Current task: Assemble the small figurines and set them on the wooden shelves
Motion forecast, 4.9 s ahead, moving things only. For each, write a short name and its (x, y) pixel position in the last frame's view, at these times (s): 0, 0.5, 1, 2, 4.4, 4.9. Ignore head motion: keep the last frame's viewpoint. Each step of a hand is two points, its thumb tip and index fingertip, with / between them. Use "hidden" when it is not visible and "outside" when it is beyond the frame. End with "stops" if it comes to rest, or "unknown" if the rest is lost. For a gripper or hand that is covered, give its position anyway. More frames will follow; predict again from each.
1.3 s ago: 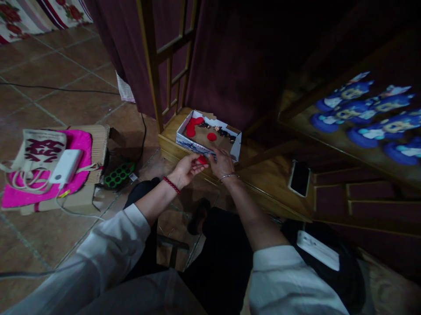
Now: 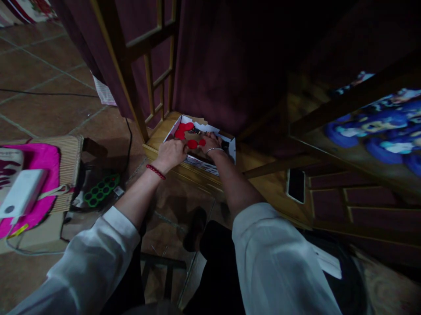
left hand: (188, 149)/(185, 148) (186, 146)/(185, 147) (191, 150)/(190, 150) (197, 151)/(205, 136) unknown
right hand: (198, 146)/(201, 137) (204, 145)/(205, 142) (205, 145)/(205, 137) (207, 144)/(204, 136) unknown

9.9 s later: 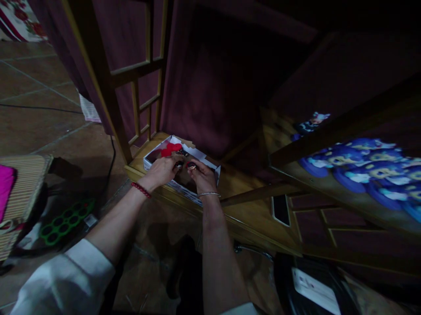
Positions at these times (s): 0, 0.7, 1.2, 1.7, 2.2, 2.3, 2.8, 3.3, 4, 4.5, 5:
red round base: hidden hidden hidden hidden hidden hidden hidden hidden (178, 147) (183, 163) (183, 165)
black figurine body: hidden hidden hidden hidden hidden hidden (190, 177) (190, 173) (199, 170) (205, 164) (206, 163)
figurine head with black hair: hidden (197, 170) hidden hidden hidden hidden hidden hidden (189, 177) stops
left hand: (178, 168)/(183, 161) (175, 167)/(178, 165) (179, 177)/(178, 172) (181, 172)/(183, 170) (177, 169)/(177, 169) (177, 170)/(175, 170) (177, 159)/(174, 157) (182, 155)/(185, 147) (183, 154)/(185, 147) (182, 166)/(184, 153) (194, 167)/(191, 162)
right hand: (190, 166)/(191, 160) (197, 168)/(198, 166) (189, 179)/(185, 174) (188, 173)/(186, 165) (187, 176)/(184, 172) (186, 179)/(181, 176) (189, 177)/(182, 177) (188, 176)/(186, 167) (197, 172)/(194, 165) (202, 165)/(203, 157) (203, 164)/(206, 157)

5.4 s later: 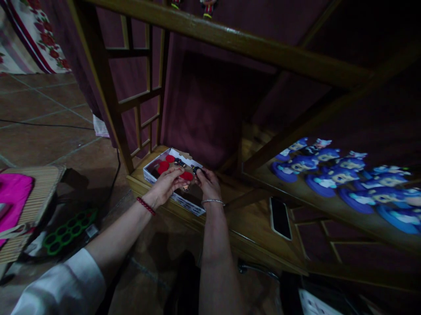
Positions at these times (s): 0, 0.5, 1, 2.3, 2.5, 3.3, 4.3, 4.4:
black figurine body: (197, 171) (196, 170) (194, 170) (180, 166) (181, 167) (181, 167) (183, 167) (185, 168)
left hand: (184, 171)/(183, 171) (176, 166)/(180, 165) (175, 166)/(182, 162) (171, 167)/(175, 156) (170, 168)/(176, 157) (171, 168)/(176, 159) (173, 168)/(177, 163) (174, 170)/(179, 165)
right hand: (198, 170)/(200, 169) (197, 169)/(199, 168) (195, 170)/(198, 165) (183, 168)/(186, 162) (183, 169)/(186, 162) (184, 169)/(187, 161) (185, 172)/(184, 162) (186, 175)/(185, 164)

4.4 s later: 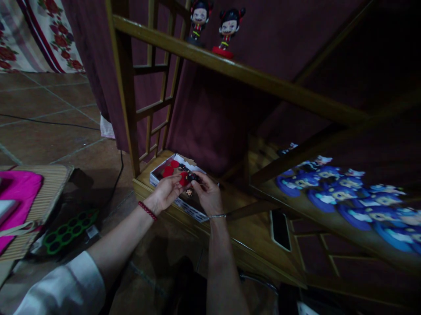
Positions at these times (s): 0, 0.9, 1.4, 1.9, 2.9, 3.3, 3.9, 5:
red round base: (183, 179) outside outside outside outside outside outside outside
black figurine body: (192, 177) outside hidden outside outside outside outside outside
left hand: (181, 178)/(186, 173) outside outside outside outside outside (113, 302)/(129, 299) outside
right hand: (193, 183)/(192, 173) outside unknown

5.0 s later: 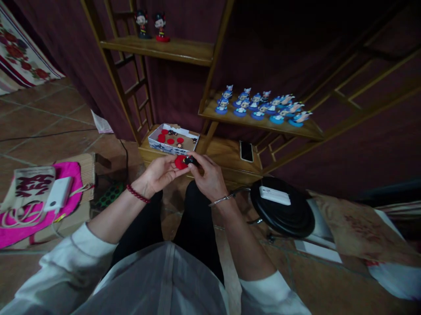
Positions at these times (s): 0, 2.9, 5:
red round base: (181, 163) hidden (166, 156)
black figurine body: (191, 160) (72, 120) hidden
right hand: (192, 165)/(186, 153) (84, 119)/(58, 103) unknown

